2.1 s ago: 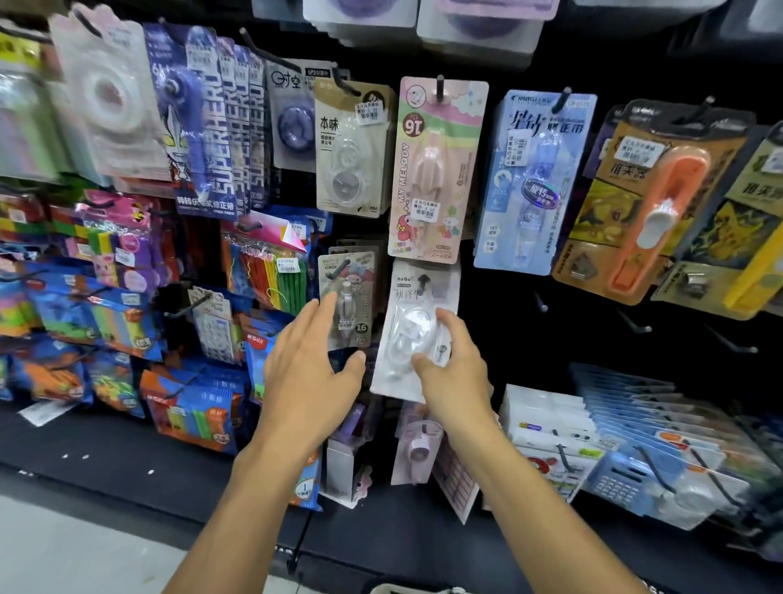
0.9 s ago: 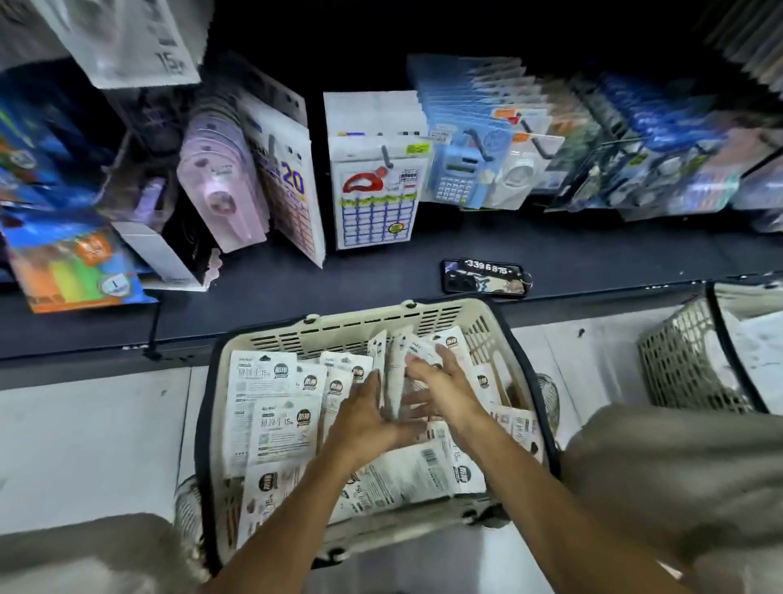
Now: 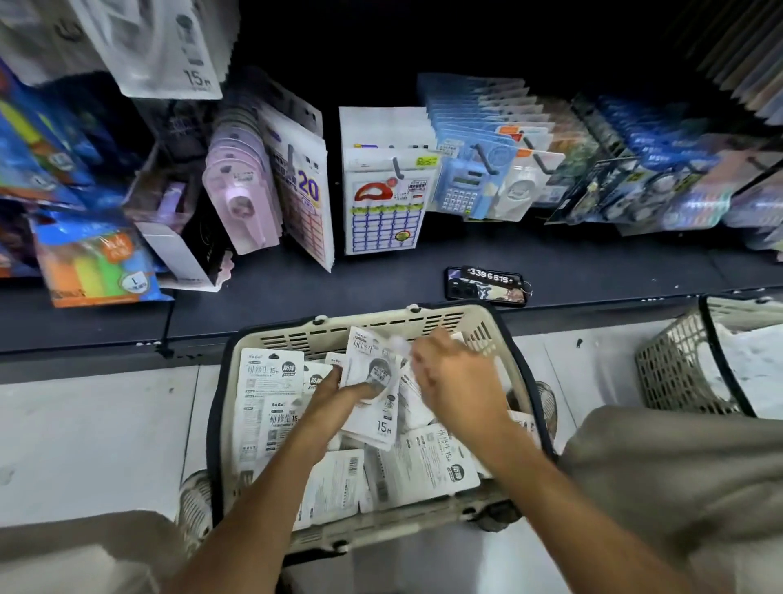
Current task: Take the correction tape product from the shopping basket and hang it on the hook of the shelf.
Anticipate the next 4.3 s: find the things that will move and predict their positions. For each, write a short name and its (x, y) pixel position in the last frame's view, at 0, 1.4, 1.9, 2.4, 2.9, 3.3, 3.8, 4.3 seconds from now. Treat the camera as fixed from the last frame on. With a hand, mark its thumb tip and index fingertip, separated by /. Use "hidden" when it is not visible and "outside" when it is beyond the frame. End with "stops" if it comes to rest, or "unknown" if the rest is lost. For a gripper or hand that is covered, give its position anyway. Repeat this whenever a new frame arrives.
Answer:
bunch of white correction tape packs: (372, 386) (375, 373) (324, 386) (336, 358) outside outside outside outside
white correction tape pack: hidden hidden (380, 409) (410, 367) outside outside outside hidden
left hand: (373, 385)/(366, 378) (380, 366)/(369, 347) (344, 390)/(291, 369) (346, 349)/(319, 331) outside outside outside outside
right hand: (413, 376)/(411, 365) (399, 378)/(415, 342) (379, 430)/(408, 421) (419, 376)/(419, 384) (170, 66)/(124, 33) outside/(102, 32) (100, 23)/(131, 18) outside

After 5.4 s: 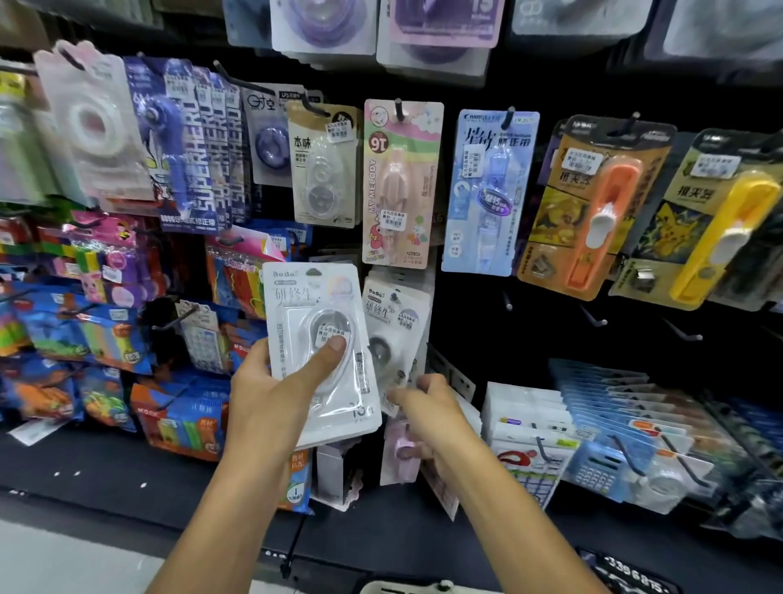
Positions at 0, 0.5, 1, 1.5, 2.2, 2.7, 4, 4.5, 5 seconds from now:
bunch of white correction tape packs: (322, 353) (414, 404) (406, 352) (386, 333) (389, 335) (380, 344) stops
white correction tape pack: hidden (467, 364) (522, 370) (512, 355) (497, 311) (471, 315) (494, 384) stops
left hand: (342, 345)/(322, 327) (444, 370)/(443, 351) (432, 353)/(421, 332) (440, 361)/(426, 330) (428, 386)/(413, 324) (425, 387)/(413, 326) outside outside outside
right hand: (394, 378)/(410, 368) (488, 393)/(499, 362) (536, 411)/(531, 364) (519, 363)/(541, 322) (495, 301)/(498, 323) (495, 293)/(495, 312) outside outside outside

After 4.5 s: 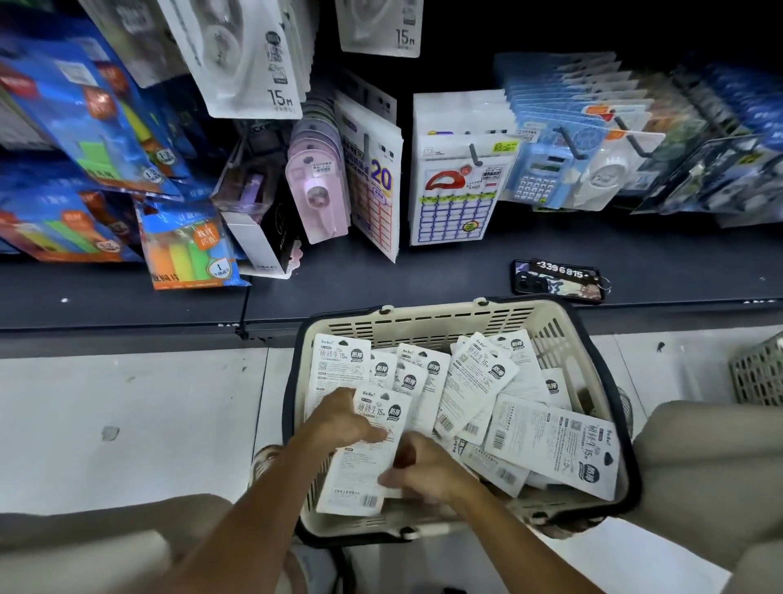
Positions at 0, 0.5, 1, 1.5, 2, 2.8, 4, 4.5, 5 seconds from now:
bunch of white correction tape packs: (365, 451) (404, 355) (352, 392) (376, 389) (386, 412) (383, 390) outside outside (189, 30)
white correction tape pack: hidden hidden hidden hidden hidden (448, 377) outside outside hidden
left hand: (387, 441)/(378, 414) (435, 362)/(398, 332) (371, 383)/(349, 369) (388, 383)/(394, 353) (404, 359)/(389, 385) (398, 401)/(376, 372) outside outside outside
right hand: (378, 480)/(382, 449) (394, 391)/(403, 368) (412, 423)/(424, 409) (399, 416)/(418, 392) (412, 376)/(396, 382) (444, 386)/(452, 389) outside outside outside

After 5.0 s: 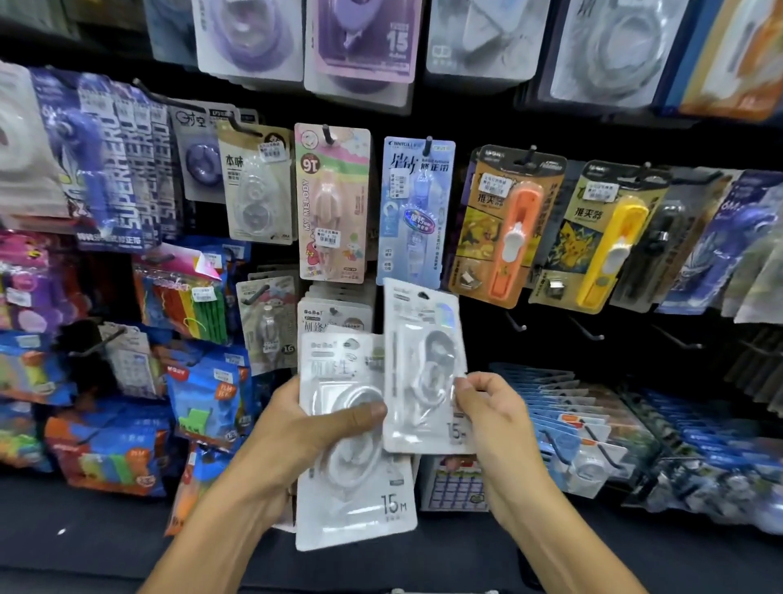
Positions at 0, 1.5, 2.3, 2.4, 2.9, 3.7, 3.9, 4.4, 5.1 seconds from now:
bunch of white correction tape packs: (351, 438) (337, 397) (353, 390) (337, 420) (335, 398) (335, 353) (335, 352) (324, 372) (324, 372)
white correction tape pack: (425, 367) (419, 306) hidden hidden hidden hidden hidden hidden hidden
white correction tape pack: hidden (444, 389) (421, 307) (421, 307) (421, 307) (421, 307) (421, 307) hidden hidden
white correction tape pack: hidden hidden hidden (378, 377) (443, 379) (435, 388) (436, 382) (412, 358) (412, 358)
left hand: (391, 426)/(374, 383) (339, 391)/(331, 357) (360, 388)/(344, 341) (379, 385)/(345, 340) (331, 365)/(322, 343) (357, 409)/(340, 346) (360, 414)/(344, 346) (361, 425)/(344, 353) outside
right hand: (456, 379)/(449, 391) (454, 376)/(466, 372) (382, 406)/(391, 385) (374, 424)/(378, 402) (456, 408)/(450, 395) (453, 413)/(442, 396) (456, 409)/(447, 394) (438, 403)/(463, 385) outside

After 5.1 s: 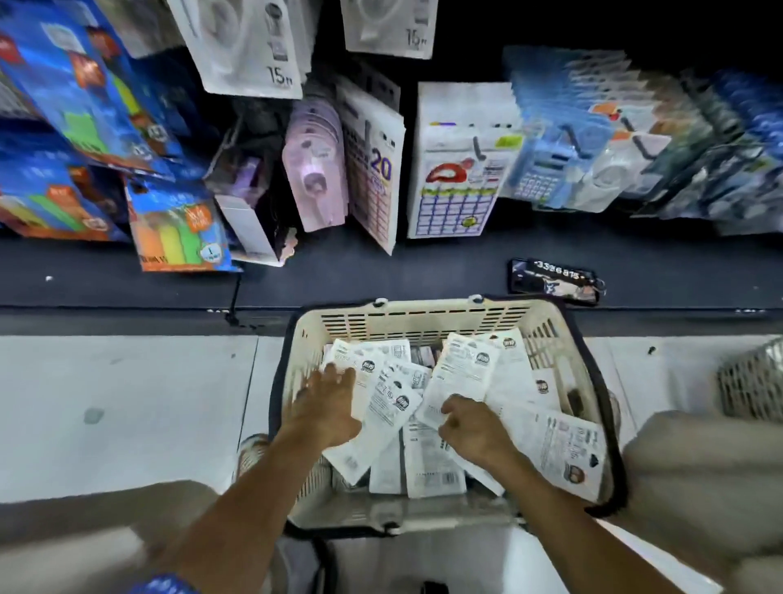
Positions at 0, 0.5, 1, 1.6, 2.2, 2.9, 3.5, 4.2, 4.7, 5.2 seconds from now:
bunch of white correction tape packs: (367, 410) (378, 388) (386, 394) (391, 381) (389, 414) (406, 416) (389, 420) (386, 413) (400, 385) (335, 125)
white correction tape pack: hidden hidden hidden hidden hidden hidden hidden hidden (478, 433) (516, 140)
left hand: (361, 419)/(345, 363) (413, 440)/(394, 373) (399, 409)/(374, 369) (405, 383)/(383, 369) (413, 416)/(365, 368) (383, 393)/(373, 379) (414, 407)/(383, 385) (415, 400)/(389, 375) (424, 375)/(396, 346) (341, 102)/(334, 64)
right hand: (437, 428)/(440, 411) (417, 375)/(400, 389) (458, 383)/(490, 352) (428, 366)/(420, 354) (482, 452)/(474, 423) (425, 380)/(425, 394) (417, 399)/(412, 410) (423, 399)/(408, 391) (508, 390)/(509, 383) (541, 183)/(542, 176)

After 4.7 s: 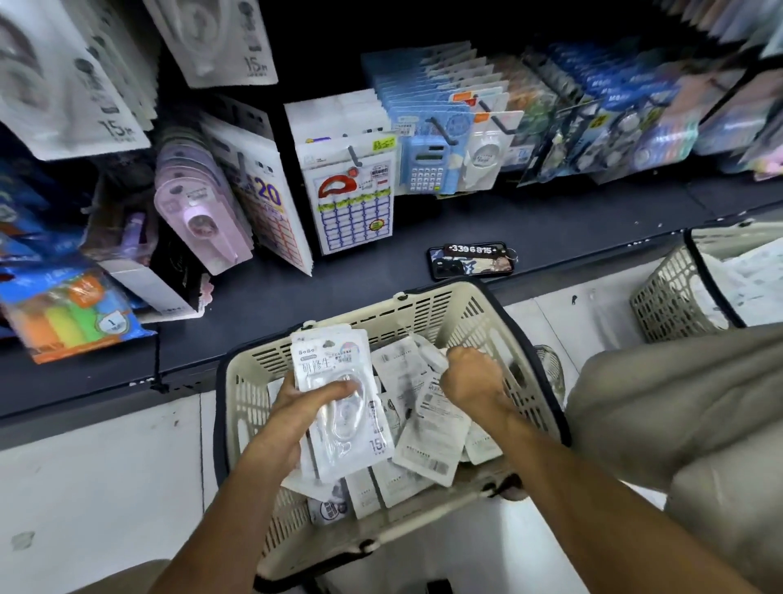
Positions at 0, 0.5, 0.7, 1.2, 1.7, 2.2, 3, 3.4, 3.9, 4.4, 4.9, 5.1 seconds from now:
bunch of white correction tape packs: (341, 402) (154, 173) outside outside outside outside outside outside outside outside outside outside
white correction tape pack: (434, 423) (361, 146) (263, 13) outside outside outside outside outside outside hidden hidden hidden
left hand: (359, 385)/(332, 364) (138, 152)/(144, 111) outside outside outside outside outside outside outside outside outside outside
right hand: (451, 373)/(453, 366) (399, 180)/(398, 173) (309, 81)/(297, 65) (212, 43)/(198, 29) outside outside outside outside outside (200, 15)/outside outside outside

